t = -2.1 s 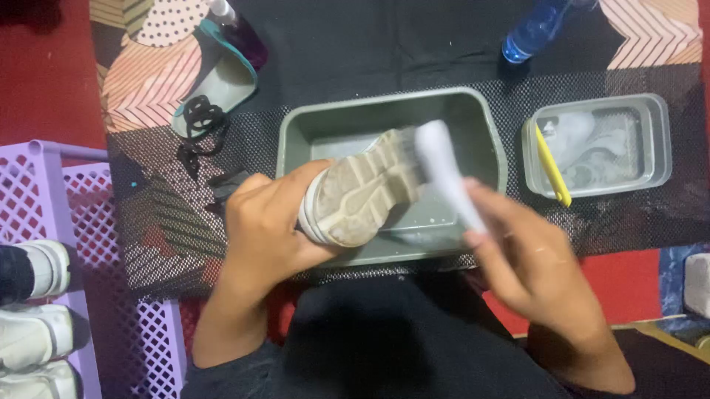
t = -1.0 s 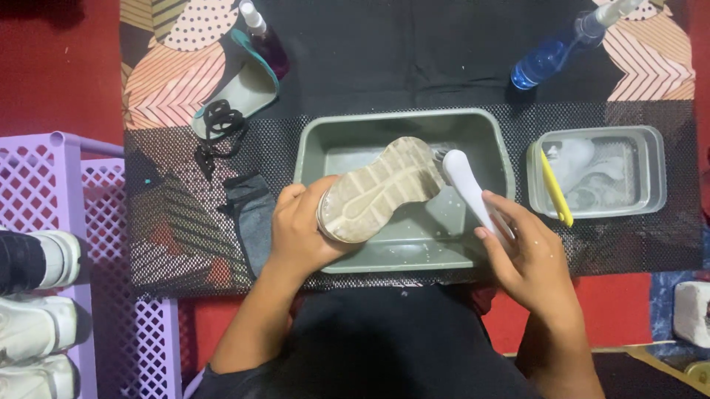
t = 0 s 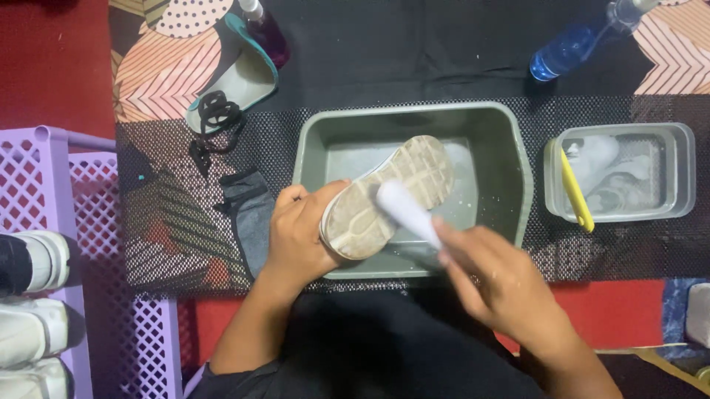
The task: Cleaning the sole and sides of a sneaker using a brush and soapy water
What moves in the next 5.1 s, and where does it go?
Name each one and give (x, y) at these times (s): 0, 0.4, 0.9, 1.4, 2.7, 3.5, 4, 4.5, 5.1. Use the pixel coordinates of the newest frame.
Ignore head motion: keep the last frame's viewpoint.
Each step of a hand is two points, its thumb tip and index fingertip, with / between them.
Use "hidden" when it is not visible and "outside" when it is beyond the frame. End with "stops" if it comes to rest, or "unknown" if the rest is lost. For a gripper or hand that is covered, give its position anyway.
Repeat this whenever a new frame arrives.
white scrub brush: (413, 217) (415, 205) (429, 186) (421, 200) (397, 204) (391, 206) (427, 180) (416, 193) (415, 184)
right hand: (444, 262)/(437, 222) (447, 252)/(438, 213) (455, 237)/(450, 197) (453, 251)/(447, 210) (443, 259)/(421, 217) (440, 261)/(418, 223) (461, 239)/(447, 193) (460, 255)/(439, 206) (452, 249)/(434, 199)

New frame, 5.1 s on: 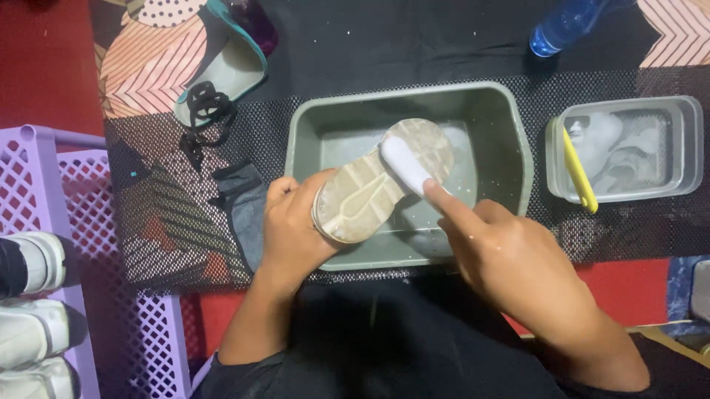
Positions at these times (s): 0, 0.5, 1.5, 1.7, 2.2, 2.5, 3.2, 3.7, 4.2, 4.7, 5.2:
black sneaker with white and beige sole: (380, 182) (385, 201) (382, 195) stops
white scrub brush: (412, 171) (442, 154) (449, 156) (441, 143) (452, 155) (396, 188) (426, 195) (421, 189) (406, 164) (461, 168) (450, 177)
left hand: (365, 224)/(339, 177) (367, 236)/(344, 192) (368, 234)/(338, 189) (370, 236)/(337, 188) (371, 237)/(337, 188) (368, 236)/(337, 189) (365, 234)/(336, 188) (365, 230)/(336, 187) stops
right hand: (451, 237)/(431, 185) (482, 215)/(463, 165) (496, 225)/(470, 168) (474, 212)/(465, 160) (491, 218)/(475, 164) (447, 258)/(422, 201) (470, 271)/(450, 208) (462, 255)/(444, 203) (435, 229)/(425, 175) (517, 211)/(495, 178) (499, 227)/(477, 185)

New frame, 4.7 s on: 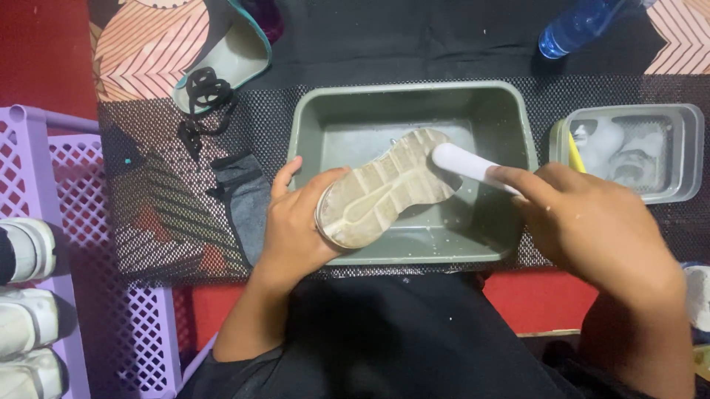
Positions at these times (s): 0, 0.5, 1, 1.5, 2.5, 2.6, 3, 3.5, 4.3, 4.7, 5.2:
white scrub brush: (468, 166) (457, 175) (465, 169) (427, 192) (399, 196) (405, 187) (402, 199) (385, 209) (415, 192) (422, 173) (398, 198)
right hand: (523, 212)/(502, 177) (504, 227)/(484, 184) (501, 227)/(491, 178) (478, 254)/(453, 201) (459, 257)/(430, 206) (459, 248)/(433, 195) (450, 252)/(431, 217) (443, 262)/(413, 225) (462, 257)/(441, 216) (477, 248)/(448, 195) (451, 256)/(424, 211)

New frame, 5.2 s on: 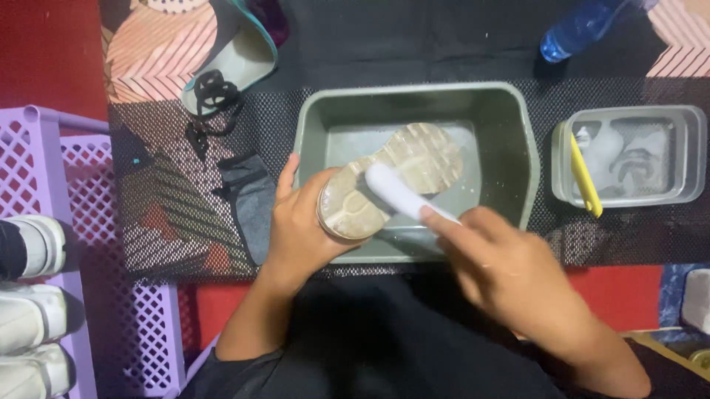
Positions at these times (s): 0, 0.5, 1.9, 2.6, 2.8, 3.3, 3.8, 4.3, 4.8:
white scrub brush: (402, 197) (414, 186) (370, 177) (388, 220) (359, 195) (372, 217) (360, 192) (373, 224) (375, 182)
left hand: (378, 228)/(340, 173) (374, 231)/(339, 175) (373, 232)/(335, 180) (380, 234)/(344, 178) (366, 224)/(334, 195) (378, 231)/(344, 179) (370, 223)/(339, 185) (375, 233)/(346, 174) (364, 221)/(336, 178)
right hand: (454, 255)/(427, 211) (461, 250)/(439, 202) (435, 229)/(403, 191) (447, 247)/(413, 227) (420, 227)/(388, 205) (440, 243)/(400, 214) (429, 215)/(390, 191) (441, 238)/(404, 222) (441, 205)/(407, 180)

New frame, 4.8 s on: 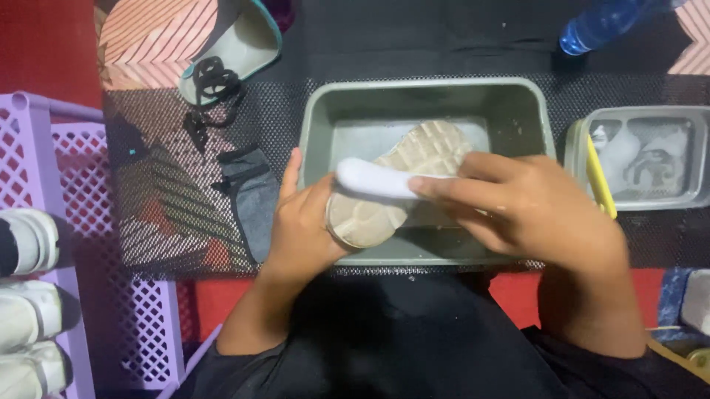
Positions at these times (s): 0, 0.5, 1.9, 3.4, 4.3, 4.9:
black sneaker with white and beige sole: (397, 183) (399, 184) (401, 186) (417, 202) (407, 203) (403, 202)
white scrub brush: (385, 182) (361, 203) (394, 182) (498, 267) (653, 180) (661, 192)
left hand: (372, 221)/(343, 176) (376, 227)/(352, 183) (375, 226)/(348, 173) (411, 221)/(442, 208) (375, 231)/(403, 242) (371, 236)/(395, 246)
right hand: (453, 207)/(419, 181) (433, 220)/(393, 206) (463, 203)/(428, 182) (534, 291)/(530, 265) (659, 214)/(675, 196) (655, 228)/(677, 211)

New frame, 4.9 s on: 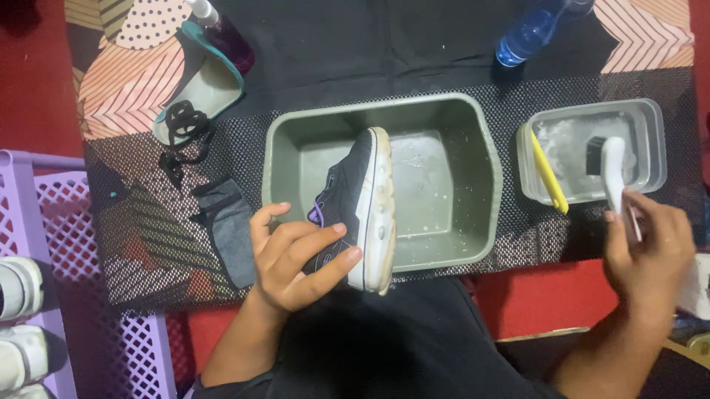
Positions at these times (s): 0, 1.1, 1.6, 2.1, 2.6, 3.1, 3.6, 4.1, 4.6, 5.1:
black sneaker with white and beige sole: (359, 211) (381, 215) (380, 215) (377, 215) (377, 215) (370, 215) stops
white scrub brush: (614, 180) (453, 201) (447, 207) (443, 227) (449, 178) (443, 189) (440, 221) (438, 179) (438, 199) (439, 193)
left hand: (334, 245)/(355, 252) (368, 263)/(384, 267) (367, 262)/(385, 269) (365, 259)/(383, 268) (361, 260)/(381, 265) (352, 263)/(370, 268) stops
right hand: (614, 213)/(630, 195) (517, 217)/(486, 199) (504, 224)/(478, 206) (497, 236)/(470, 224) (498, 195)/(477, 177) (499, 208)/(474, 191) (500, 235)/(471, 218) (493, 197)/(468, 179) (498, 222)/(473, 203) (496, 214)/(469, 194)

